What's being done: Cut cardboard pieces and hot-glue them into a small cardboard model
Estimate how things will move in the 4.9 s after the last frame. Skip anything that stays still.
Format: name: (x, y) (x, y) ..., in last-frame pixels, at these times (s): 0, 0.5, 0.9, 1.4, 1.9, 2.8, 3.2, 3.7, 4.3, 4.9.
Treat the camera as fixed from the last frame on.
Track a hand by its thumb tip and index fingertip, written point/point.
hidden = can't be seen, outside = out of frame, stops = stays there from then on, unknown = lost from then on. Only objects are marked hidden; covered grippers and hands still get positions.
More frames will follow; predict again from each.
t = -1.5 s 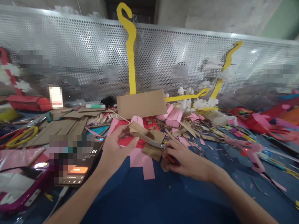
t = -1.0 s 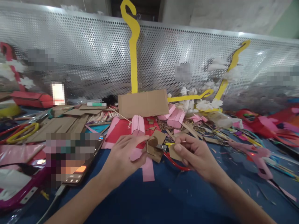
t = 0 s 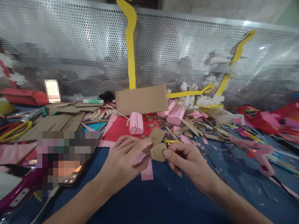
left hand: (145, 152)/(154, 143) (144, 152)/(153, 143) (145, 152)/(153, 143) (145, 152)/(153, 143) (145, 151)/(153, 142) (145, 151)/(152, 142) (145, 151)/(152, 143) (145, 152)/(153, 143) (152, 157)/(152, 143) (151, 157)/(153, 147)

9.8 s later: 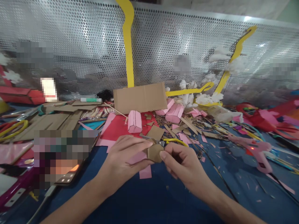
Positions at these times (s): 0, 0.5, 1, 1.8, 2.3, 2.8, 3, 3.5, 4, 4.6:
small open cardboard box: (146, 152) (146, 152) (146, 152) (147, 149) (150, 160) (140, 150) (141, 150) (147, 158) (151, 163) (154, 169)
small hexagonal cardboard piece: (156, 153) (155, 153) (156, 152) (158, 149) (154, 137) (142, 128) (142, 129) (148, 134) (154, 140) (156, 147)
left hand: (152, 159)/(152, 145) (152, 158)/(153, 145) (151, 159)/(152, 145) (151, 157)/(151, 142) (147, 146)/(153, 143) (139, 134)/(148, 142) (139, 138)/(148, 143) (144, 141)/(150, 141) (148, 145)/(154, 142) (151, 152)/(155, 145)
right hand: (159, 151)/(169, 166) (160, 151)/(169, 165) (160, 150)/(168, 164) (163, 146)/(170, 162) (172, 141)/(169, 144) (167, 144)/(165, 147) (166, 143)/(169, 155) (160, 149)/(157, 153) (159, 151)/(162, 157) (159, 154)/(161, 153)

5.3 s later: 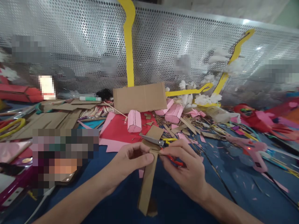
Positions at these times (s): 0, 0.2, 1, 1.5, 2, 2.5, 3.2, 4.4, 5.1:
small open cardboard box: (149, 179) (149, 176) (147, 149) (147, 149) (148, 151) (149, 152) (148, 152) (147, 150) (155, 158)
small hexagonal cardboard piece: (153, 147) (153, 147) (157, 150) (157, 149) (157, 151) (159, 152) (158, 152) (158, 150) (165, 158)
left hand: (156, 156)/(151, 159) (156, 156)/(151, 157) (152, 157)/(150, 144) (152, 156)/(151, 143) (153, 159)/(151, 145) (154, 160)/(152, 148) (153, 161)/(152, 149) (152, 158)/(152, 144) (155, 163)/(159, 153)
right hand: (165, 153)/(162, 155) (165, 153)/(161, 154) (164, 147)/(168, 159) (163, 147)/(168, 159) (163, 148)/(170, 160) (163, 149)/(171, 160) (163, 149)/(172, 161) (163, 147)/(170, 160) (158, 158)/(164, 165)

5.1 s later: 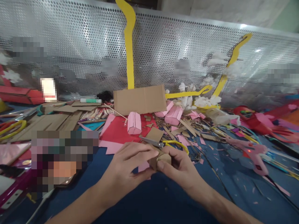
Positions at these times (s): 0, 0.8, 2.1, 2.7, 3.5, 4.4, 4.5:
small open cardboard box: (155, 161) (155, 161) (152, 157) (151, 157) (152, 157) (148, 151) (150, 151)
small hexagonal cardboard piece: (164, 161) (164, 161) (160, 158) (160, 158) (160, 158) (157, 150) (155, 147)
left hand: (155, 166)/(158, 155) (153, 165)/(158, 157) (152, 162)/(154, 151) (151, 163)/(154, 151) (151, 162)/(154, 151) (149, 158)/(150, 142) (148, 156)/(149, 141)
right hand: (157, 161)/(164, 167) (156, 161)/(164, 167) (160, 156)/(166, 165) (159, 156)/(164, 166) (160, 157)/(165, 166) (166, 151)/(162, 144) (161, 158)/(161, 139)

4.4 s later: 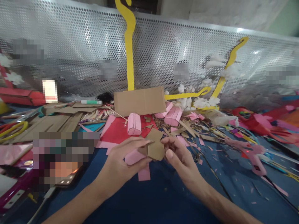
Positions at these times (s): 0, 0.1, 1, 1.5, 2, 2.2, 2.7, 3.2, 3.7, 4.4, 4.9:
small open cardboard box: (148, 151) (149, 151) (154, 163) (151, 157) (151, 157) (151, 157) (151, 157) (151, 157) (151, 157) (151, 158) (147, 161)
small hexagonal cardboard piece: (156, 151) (154, 148) (155, 148) (159, 156) (159, 156) (159, 156) (159, 156) (159, 156) (160, 157) (159, 157) (146, 136)
left hand: (148, 158)/(150, 143) (147, 157)/(149, 141) (149, 158)/(150, 145) (152, 163)/(154, 149) (152, 164)/(154, 150) (151, 164)/(154, 149) (151, 163)/(154, 150) (151, 164)/(154, 150) (152, 165)/(155, 152) (152, 165)/(155, 152) (140, 140)/(149, 147)
right hand: (165, 151)/(161, 145) (160, 158)/(160, 140) (163, 155)/(160, 152) (164, 151)/(161, 163) (165, 152)/(161, 159) (165, 153)/(160, 160) (165, 153)/(160, 160) (164, 153)/(159, 162) (162, 152)/(162, 166) (162, 154)/(157, 164) (167, 147)/(163, 144)

